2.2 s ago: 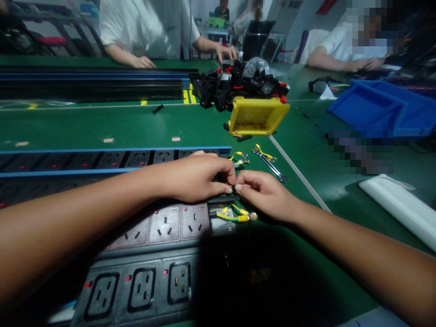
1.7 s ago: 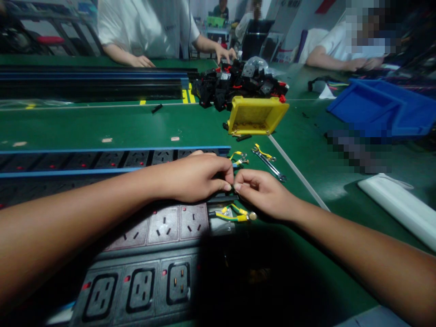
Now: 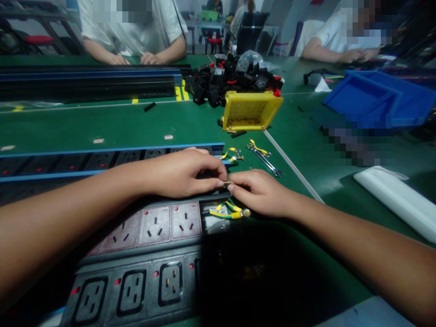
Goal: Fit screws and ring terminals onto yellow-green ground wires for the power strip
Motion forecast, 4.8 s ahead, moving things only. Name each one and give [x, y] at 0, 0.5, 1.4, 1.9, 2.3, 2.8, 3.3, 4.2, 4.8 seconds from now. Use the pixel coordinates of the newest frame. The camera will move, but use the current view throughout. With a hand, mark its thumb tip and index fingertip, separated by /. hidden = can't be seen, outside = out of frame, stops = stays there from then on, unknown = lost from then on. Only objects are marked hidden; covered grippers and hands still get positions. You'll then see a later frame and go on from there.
yellow-green ground wire with ring terminals: [225, 185] [220, 187] [218, 186] [217, 188] [216, 189] [216, 188] [217, 187] [217, 187] [221, 187]
left hand: [221, 185]/[225, 186] [217, 181]/[227, 182] [213, 181]/[222, 184] [212, 181]/[222, 184] [212, 181]/[221, 184] [210, 182]/[219, 184] [212, 181]/[221, 182] stops
right hand: [229, 188]/[239, 197] [226, 189]/[232, 192] [224, 187]/[235, 194] [216, 185]/[237, 195] [216, 185]/[238, 193] [216, 186]/[240, 191] [216, 185]/[237, 193] [217, 184]/[236, 193] [229, 188]/[237, 195]

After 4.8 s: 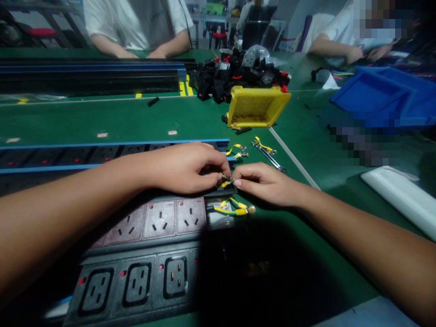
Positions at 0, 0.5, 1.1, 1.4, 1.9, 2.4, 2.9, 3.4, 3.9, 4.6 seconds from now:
left hand: [219, 178]/[229, 181] [223, 178]/[230, 182] [223, 180]/[226, 181] [223, 179]/[225, 181] [223, 179]/[235, 183] [223, 180]/[225, 187] [219, 178]/[224, 184] [216, 180]/[220, 185] stops
right hand: [234, 184]/[241, 192] [232, 182]/[237, 191] [233, 182]/[239, 190] [233, 182]/[239, 190] [234, 182]/[239, 190] [233, 182]/[236, 190] [229, 185]/[241, 191] [222, 183]/[243, 191] stops

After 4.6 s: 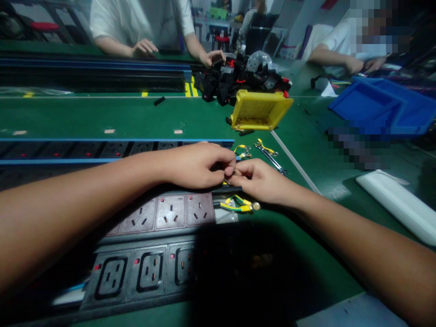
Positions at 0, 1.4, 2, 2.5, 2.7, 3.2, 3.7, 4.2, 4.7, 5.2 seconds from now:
yellow-green ground wire with ring terminals: [225, 183] [231, 181] stops
left hand: [223, 177]/[225, 181] [231, 177]/[235, 179] [231, 179]/[231, 180] [228, 179]/[230, 180] [231, 178]/[231, 180] stops
right hand: [226, 181]/[245, 184] [236, 179]/[238, 186] [239, 182]/[244, 187] stops

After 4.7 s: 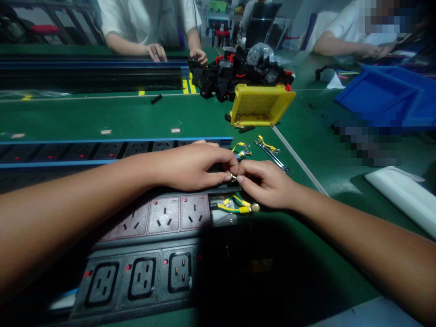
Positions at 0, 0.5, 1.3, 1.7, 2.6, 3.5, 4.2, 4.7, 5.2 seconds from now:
left hand: [230, 179]/[232, 178] [231, 181]/[232, 180] [232, 180]/[232, 176] [234, 180]/[241, 171] [229, 179]/[243, 177] [233, 180]/[240, 181] [234, 179]/[241, 183] [234, 179]/[241, 182] [232, 178]/[237, 180]
right hand: [238, 180]/[247, 186] [239, 182]/[242, 186] [239, 182]/[248, 187] [239, 182]/[243, 187] [246, 169]/[250, 177] [243, 172]/[245, 179] [241, 174]/[245, 181] [242, 173]/[244, 179] [239, 180]/[245, 187]

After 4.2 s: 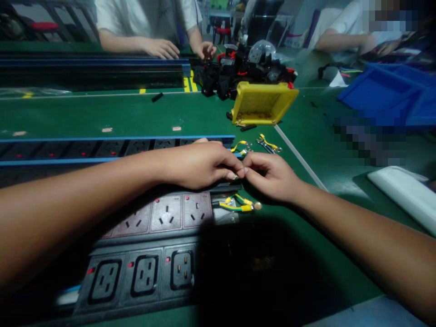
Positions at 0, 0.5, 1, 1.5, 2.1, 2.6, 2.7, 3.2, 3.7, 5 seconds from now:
left hand: [235, 178]/[242, 181] [236, 177]/[242, 180] [234, 177]/[238, 178] [226, 177]/[229, 181] [228, 176]/[233, 178] [232, 178]/[233, 180] [232, 178]/[233, 180] [235, 179]/[240, 172] [236, 180]/[244, 179] [234, 179]/[237, 179]
right hand: [243, 173]/[246, 179] [244, 171]/[246, 178] [241, 178]/[247, 185] [239, 177]/[247, 184] [241, 175]/[249, 184] [239, 182]/[252, 188] [240, 183]/[253, 189] [240, 183]/[254, 189] [239, 185]/[253, 192] [242, 183]/[259, 191]

